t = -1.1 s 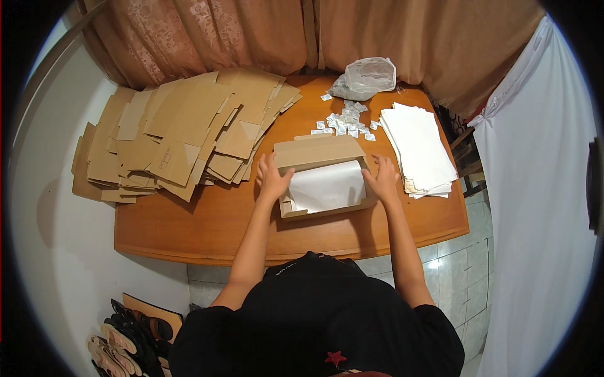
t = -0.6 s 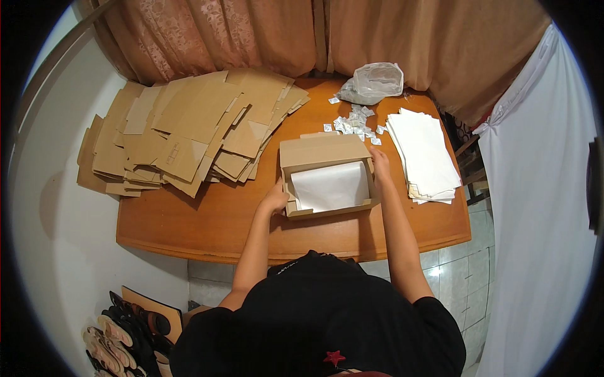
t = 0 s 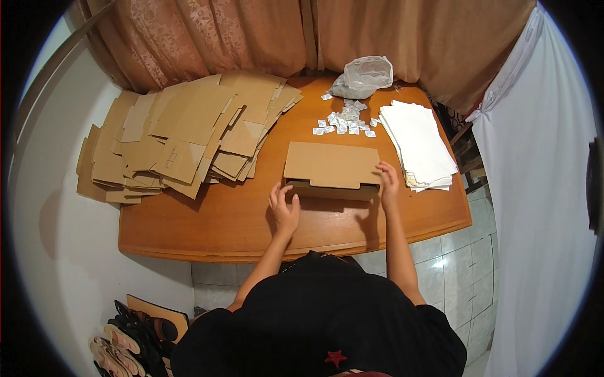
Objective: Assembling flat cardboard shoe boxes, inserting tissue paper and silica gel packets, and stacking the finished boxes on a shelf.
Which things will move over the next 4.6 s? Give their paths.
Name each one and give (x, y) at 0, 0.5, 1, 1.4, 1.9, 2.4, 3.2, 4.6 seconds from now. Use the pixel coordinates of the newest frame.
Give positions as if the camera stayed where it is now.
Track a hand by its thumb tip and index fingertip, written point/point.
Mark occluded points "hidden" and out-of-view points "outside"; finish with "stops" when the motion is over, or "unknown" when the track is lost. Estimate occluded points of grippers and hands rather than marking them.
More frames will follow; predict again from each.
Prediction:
brown cardboard shoe box: (332, 170) (333, 167) (331, 178) (332, 189) (283, 208) (42, 259) hidden hidden
left hand: (295, 194)/(287, 185) (307, 180)/(285, 167) (316, 193)/(285, 188) (310, 204)/(293, 203) (298, 252)/(267, 238) (129, 330)/(69, 324) unknown
right hand: (384, 172)/(378, 167) (353, 186)/(360, 177) (349, 223)/(351, 211) (368, 207)/(369, 189) (323, 241)/(324, 217) (122, 284)/(104, 242) unknown

